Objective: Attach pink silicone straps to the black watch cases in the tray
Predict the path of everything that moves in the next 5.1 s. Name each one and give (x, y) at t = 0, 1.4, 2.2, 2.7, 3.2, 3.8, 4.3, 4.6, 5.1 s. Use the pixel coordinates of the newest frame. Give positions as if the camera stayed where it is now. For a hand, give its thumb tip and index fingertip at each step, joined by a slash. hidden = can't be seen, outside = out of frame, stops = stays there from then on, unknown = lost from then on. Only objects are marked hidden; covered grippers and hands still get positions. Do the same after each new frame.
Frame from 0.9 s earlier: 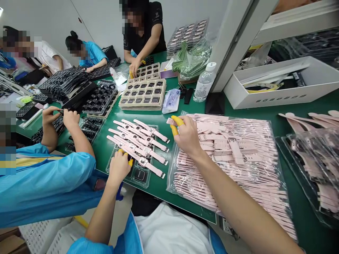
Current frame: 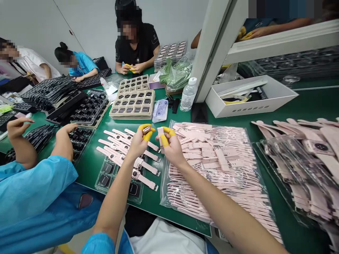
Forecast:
black watch case: (147, 130) (155, 136) (155, 139) (155, 140) (145, 135) (121, 132) (153, 139) stops
pink buckle strap: (161, 135) (164, 142) (162, 140) (162, 141) (156, 142) (142, 140) (159, 157) stops
left hand: (152, 133)/(151, 126) (155, 140)/(160, 133) (156, 145)/(162, 139) (155, 143)/(159, 144) (151, 133)/(150, 133) (125, 125)/(122, 130) (155, 144)/(160, 136) stops
right hand: (159, 136)/(159, 129) (158, 135)/(164, 136) (158, 134)/(164, 135) (157, 134)/(163, 136) (155, 136)/(156, 144) (152, 143)/(155, 149) (152, 141)/(157, 145) (153, 144)/(157, 148) (154, 142)/(158, 145)

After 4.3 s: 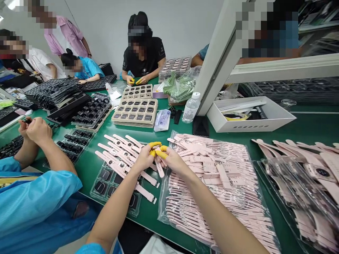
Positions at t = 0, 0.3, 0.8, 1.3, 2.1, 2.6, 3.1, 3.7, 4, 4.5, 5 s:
black watch case: (155, 148) (157, 149) (158, 148) (159, 150) (161, 152) (158, 146) (149, 140) (130, 145) (137, 152) (127, 153) (122, 164)
pink buckle strap: (159, 167) (160, 168) (161, 167) (161, 168) (161, 170) (156, 161) (147, 167) (149, 151) (158, 154) (151, 163) (149, 178)
pink perforated strap: (164, 155) (163, 157) (165, 156) (165, 157) (170, 161) (163, 149) (159, 141) (120, 148) (126, 154) (113, 148) (111, 154)
left hand: (156, 153)/(162, 145) (154, 155)/(164, 147) (155, 153)/(164, 146) (156, 152)/(165, 146) (159, 157)/(164, 150) (156, 151)/(159, 143) (150, 142)/(151, 137) (129, 151)/(134, 144) (134, 160)/(141, 155) (113, 157)/(116, 155) (100, 163)/(103, 163)
right hand: (154, 150)/(158, 154) (154, 153)/(158, 157) (156, 151)/(160, 154) (157, 152)/(161, 154) (158, 154)/(165, 158) (155, 152)/(161, 155) (163, 145)/(162, 145) (153, 150)/(158, 157) (157, 146)/(164, 154) (150, 157)/(149, 159) (158, 153)/(160, 151)

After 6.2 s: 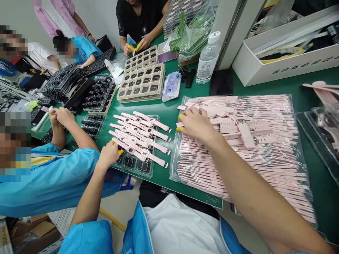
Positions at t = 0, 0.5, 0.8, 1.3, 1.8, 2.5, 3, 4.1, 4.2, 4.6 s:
black watch case: (120, 150) (118, 148) (112, 138) (154, 112) (157, 120) (155, 120) (157, 118) (156, 118) (157, 116) (158, 112)
pink buckle strap: (181, 125) (179, 121) (174, 115) (172, 129) (166, 126) (167, 128) (168, 127) (164, 123) stops
left hand: (119, 149)/(116, 148) (116, 149)/(116, 150) (118, 141)/(114, 138) (161, 113)/(160, 109) (158, 127)/(166, 115) (156, 126)/(166, 115) (158, 125)/(166, 114) (160, 124)/(165, 119) (159, 123)/(165, 118) (158, 120)/(166, 115)
right hand: (178, 125)/(180, 122) (176, 119)/(176, 119) (167, 114)/(171, 114) (169, 109)/(165, 120) (158, 121)/(163, 128) (160, 119)/(162, 125) (161, 117)/(165, 121) (160, 117)/(166, 116) (159, 117)/(165, 116) (162, 113)/(167, 114)

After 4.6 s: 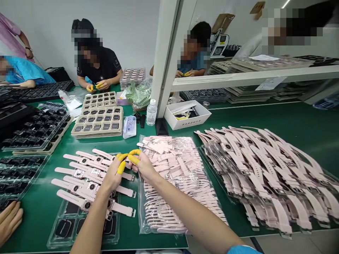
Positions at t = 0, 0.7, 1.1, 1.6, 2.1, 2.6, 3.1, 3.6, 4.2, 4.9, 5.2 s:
black watch case: (126, 158) (125, 160) (119, 158) (98, 157) (99, 159) (125, 163) (126, 164) (125, 162) (126, 164) (117, 156) (123, 159)
pink buckle strap: (131, 162) (131, 165) (128, 167) (114, 164) (119, 167) (133, 179) (131, 180) (132, 179) (131, 184) (124, 181) (119, 190)
pink perforated strap: hidden hidden (135, 178) (122, 177) (133, 165) (127, 168) (129, 169) (130, 168) (131, 169) (126, 158) (134, 154)
left hand: (123, 161)/(129, 155) (124, 163)/(129, 157) (124, 160)/(124, 158) (104, 153)/(98, 154) (106, 153)/(102, 154) (124, 167)/(132, 156) (122, 169)/(132, 158) (126, 166)/(131, 156) (126, 165)/(131, 159) (118, 157)/(118, 151) (127, 162)/(127, 154)
right hand: (128, 155)/(131, 155) (126, 159)/(129, 158) (126, 159)/(126, 166) (120, 168)/(124, 175) (129, 155)/(131, 165) (124, 166)/(128, 169) (123, 166)/(129, 169) (125, 163)/(130, 166) (126, 162)/(130, 167) (132, 159)/(132, 162) (137, 148)/(136, 150)

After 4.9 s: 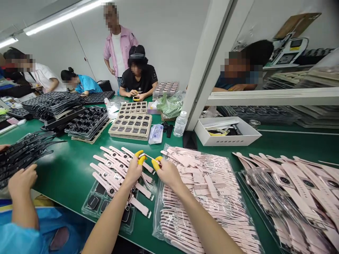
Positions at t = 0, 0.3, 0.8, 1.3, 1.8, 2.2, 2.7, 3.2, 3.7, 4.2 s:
black watch case: (142, 156) (148, 159) (135, 158) (117, 168) (108, 192) (111, 181) (115, 179) (115, 179) (115, 179) hidden
pink buckle strap: (145, 179) (140, 185) (146, 158) (129, 169) (126, 197) (131, 195) hidden hidden hidden hidden
pink perforated strap: (150, 159) (159, 156) (122, 158) (105, 167) (95, 189) (95, 171) (100, 169) (100, 169) (100, 169) hidden
black watch case: hidden hidden hidden hidden hidden hidden (120, 211) (125, 207) (130, 202) (146, 158)
pink silicone strap: hidden hidden hidden hidden hidden hidden (182, 159) (179, 150) (170, 152) (154, 160)
left hand: (143, 157)/(144, 152) (151, 162)/(151, 156) (122, 159)/(127, 156) (102, 173)/(106, 169) (84, 191)/(89, 193) (93, 179)/(96, 181) (121, 217)/(117, 219) (123, 222)/(124, 223) (131, 204)/(132, 205) (148, 161)/(150, 157)
right hand: (155, 162)/(155, 165) (163, 152)/(161, 155) (154, 161)/(154, 163) (157, 154)/(158, 153) (179, 161)/(184, 160) (179, 163)/(184, 160) (178, 159)/(179, 158) (169, 150)/(175, 150) (164, 152)/(169, 153) (149, 160)/(151, 161)

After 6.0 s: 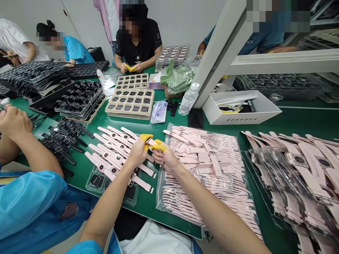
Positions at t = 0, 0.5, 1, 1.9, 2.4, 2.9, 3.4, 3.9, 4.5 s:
left hand: (146, 144)/(154, 136) (146, 143)/(152, 137) (147, 145)/(154, 138) (148, 143)/(153, 136) (148, 144)/(152, 140) (147, 146)/(152, 142) (147, 144)/(153, 140) (147, 145)/(153, 142) (148, 146)/(153, 143)

